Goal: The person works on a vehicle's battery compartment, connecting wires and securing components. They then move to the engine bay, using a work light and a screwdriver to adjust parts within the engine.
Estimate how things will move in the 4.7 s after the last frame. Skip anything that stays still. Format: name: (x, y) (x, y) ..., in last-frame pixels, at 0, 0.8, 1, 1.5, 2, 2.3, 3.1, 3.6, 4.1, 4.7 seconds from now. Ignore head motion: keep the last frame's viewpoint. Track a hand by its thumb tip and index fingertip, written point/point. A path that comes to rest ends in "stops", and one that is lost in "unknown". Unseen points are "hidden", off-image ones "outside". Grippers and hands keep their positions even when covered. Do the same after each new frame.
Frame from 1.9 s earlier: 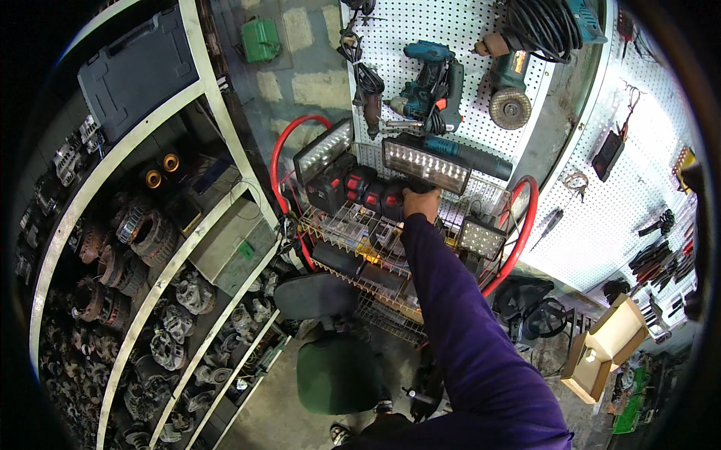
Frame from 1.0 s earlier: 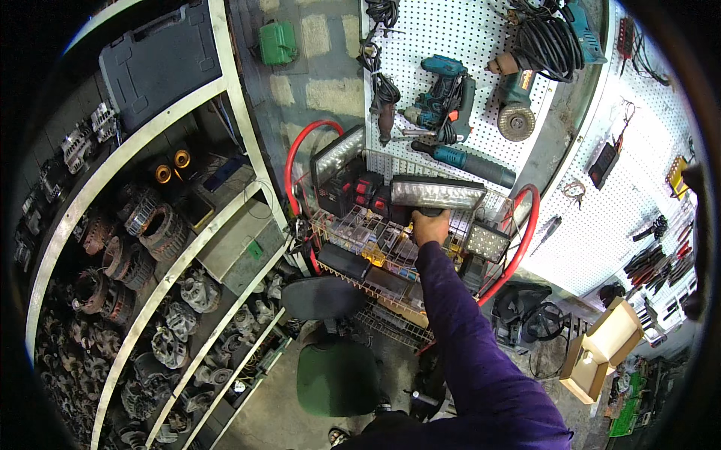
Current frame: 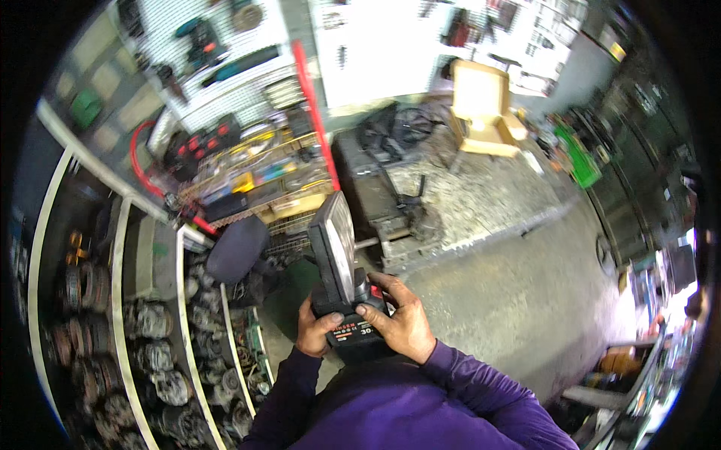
black cordless LED work light: (344, 281) (579, 309) (599, 293) (596, 262) (617, 257) (637, 266) (674, 260) (671, 249) (667, 255) (665, 266)
left hand: (338, 316)/(337, 287) (577, 327)/(576, 309) (591, 305)/(591, 289) (594, 266)/(591, 251) (617, 261)/(614, 251) (636, 268)/(634, 259) (674, 263)/(673, 256) (671, 251)/(670, 246) (667, 257)/(666, 252) (665, 267)/(665, 263)
right hand: (359, 309)/(372, 278) (569, 328)/(564, 319) (560, 339)/(559, 334) (540, 413)/(535, 414) (622, 344)/(619, 348) (647, 318)/(644, 321) (659, 298)/(657, 300) (655, 319)/(653, 321) (654, 304)/(653, 306) (649, 305)/(647, 307)

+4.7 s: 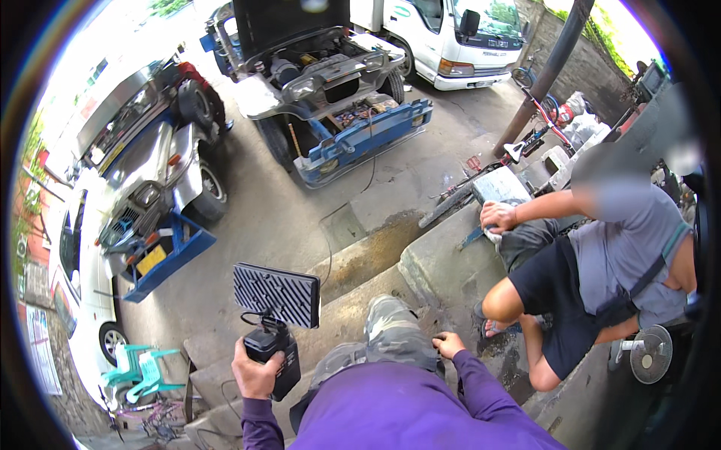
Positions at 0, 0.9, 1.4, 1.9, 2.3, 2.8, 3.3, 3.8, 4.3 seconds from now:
black cordless LED work light: (274, 319) (363, 118) (409, 91) (436, 79) (440, 73) (428, 69) (396, 43) (367, 31) (340, 35)
small black rubber cap: hidden hidden hidden hidden hidden hidden hidden (385, 44) (368, 44)
left hand: (278, 353)/(254, 335) (363, 122)/(355, 114) (410, 91)/(402, 83) (436, 79)/(427, 74) (440, 74)/(431, 71) (435, 71)/(425, 71) (408, 44)/(399, 41) (376, 33)/(367, 29) (349, 35)/(340, 33)
right hand: (433, 340)/(434, 338) (425, 197)/(424, 199) (453, 173)/(454, 175) (485, 116)/(485, 118) (478, 111)/(478, 113) (449, 89)/(449, 91) (404, 53)/(403, 53) (384, 45)/(383, 45) (369, 45)/(367, 45)

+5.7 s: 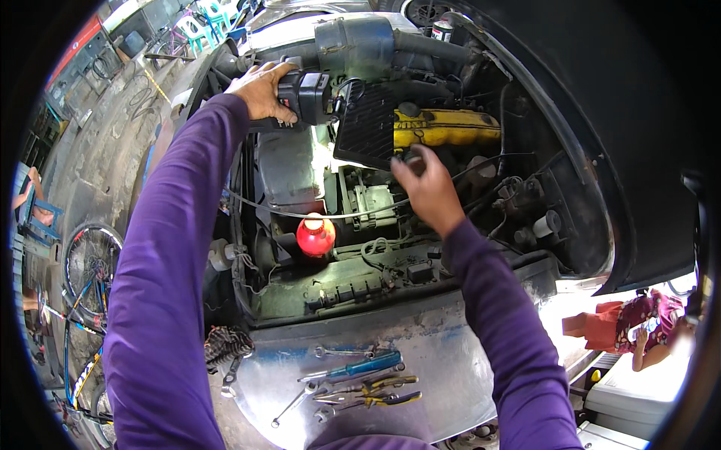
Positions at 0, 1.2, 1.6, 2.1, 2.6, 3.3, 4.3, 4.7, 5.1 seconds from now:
black cordless LED work light: (340, 110) (332, 107) (325, 105) (335, 118) stops
small black rubber cap: (410, 159) (484, 257) (480, 280) (474, 306) (480, 307) hidden hidden hidden hidden
left hand: (289, 120)/(295, 65) (275, 115)/(290, 57) (260, 116)/(270, 51) (176, 248)/(161, 209) (166, 240)/(132, 223) (155, 250)/(128, 229) (138, 259)/(117, 238) stops
right hand: (397, 161)/(410, 157) (472, 260)/(478, 245) (471, 302)/(483, 285) (466, 307)/(476, 289) (469, 313)/(478, 292) (427, 215)/(424, 213) (394, 222)/(392, 218) (405, 217)/(395, 218) (408, 218)/(399, 220)

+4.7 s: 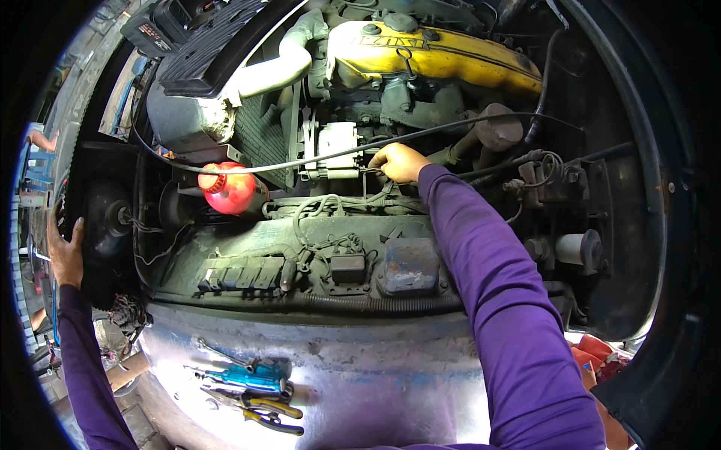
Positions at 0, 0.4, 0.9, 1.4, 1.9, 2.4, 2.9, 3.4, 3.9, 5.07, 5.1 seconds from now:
wire with metal terminal: (367, 170) (375, 171) (366, 169) (369, 169) (371, 167) (374, 167) (377, 169) (398, 160) (393, 160) (411, 159) (410, 160)
right hand: (383, 169)/(371, 167) (388, 171)/(377, 171) (371, 171)/(370, 168) (373, 171)/(373, 169) (378, 172)/(380, 169) (380, 172)/(384, 171) (379, 172)/(387, 171) (403, 165)/(407, 164) (398, 167)/(400, 164) (416, 165)/(419, 162) (416, 166)/(417, 162)

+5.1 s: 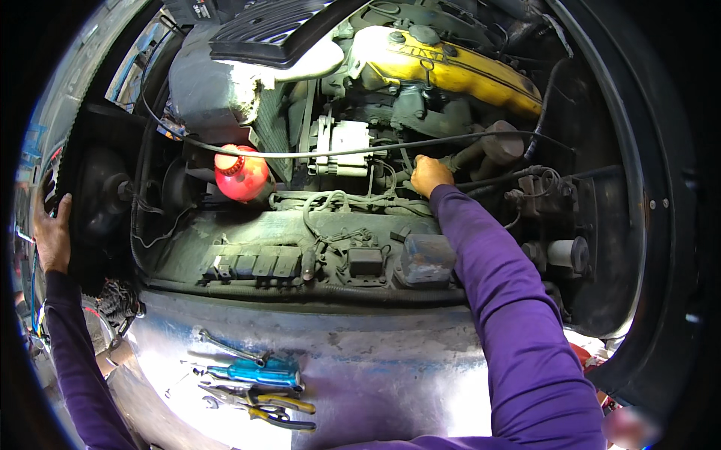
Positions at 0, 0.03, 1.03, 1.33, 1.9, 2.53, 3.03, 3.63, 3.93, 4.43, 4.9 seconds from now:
wire with metal terminal: (411, 164) (410, 165) hidden hidden hidden hidden (376, 165) stops
small black rubber cap: hidden hidden (441, 334) (518, 245) hidden hidden hidden hidden hidden hidden hidden
left hand: (61, 194)/(46, 175) (60, 193)/(45, 175) (76, 177)/(60, 155) (76, 174)/(62, 152) (57, 196)/(43, 178) (51, 204)/(36, 186) (50, 206)/(39, 184) stops
right hand: (416, 170)/(418, 168) (415, 171)/(416, 167) (431, 335)/(436, 319) (498, 251)/(496, 234) (364, 177)/(363, 178) (358, 170)/(356, 176) (386, 178)/(385, 182) (390, 173)/(386, 165) (384, 174)/(379, 164) (393, 174)/(395, 175) (388, 175)/(390, 174)

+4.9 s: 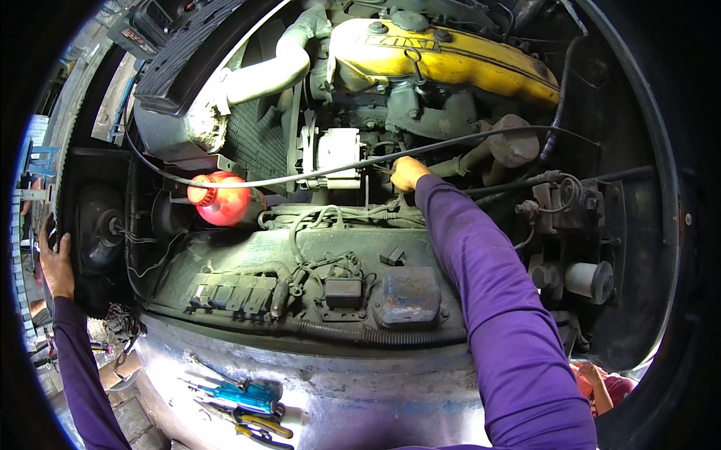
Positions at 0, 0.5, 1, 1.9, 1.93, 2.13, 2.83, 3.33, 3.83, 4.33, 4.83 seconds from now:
silver combination wrench: (182, 393) (182, 393) (182, 393) (182, 393) (182, 393) (182, 393) (182, 393) (182, 393) (187, 408) (232, 291) (330, 135)
small black rubber cap: hidden hidden hidden (472, 201) (481, 220) (385, 390) hidden hidden hidden hidden hidden
left hand: (61, 236)/(50, 215) (61, 235)/(51, 214) (61, 236)/(51, 215) (77, 219)/(62, 203) (77, 218)/(63, 201) (76, 213)/(62, 195) (74, 205)/(64, 188) (73, 206)/(65, 188) (71, 213)/(62, 195) (76, 219)/(67, 199) (73, 226)/(62, 205)
right hand: (396, 180)/(399, 177) (398, 180)/(399, 177) (402, 182)/(404, 176) (446, 218)/(450, 193) (460, 241)/(463, 214) (373, 390)/(379, 371) (294, 413)/(298, 394) (295, 403)/(277, 386) (199, 388)/(198, 383) (302, 358)/(309, 330) (350, 145)/(361, 137)

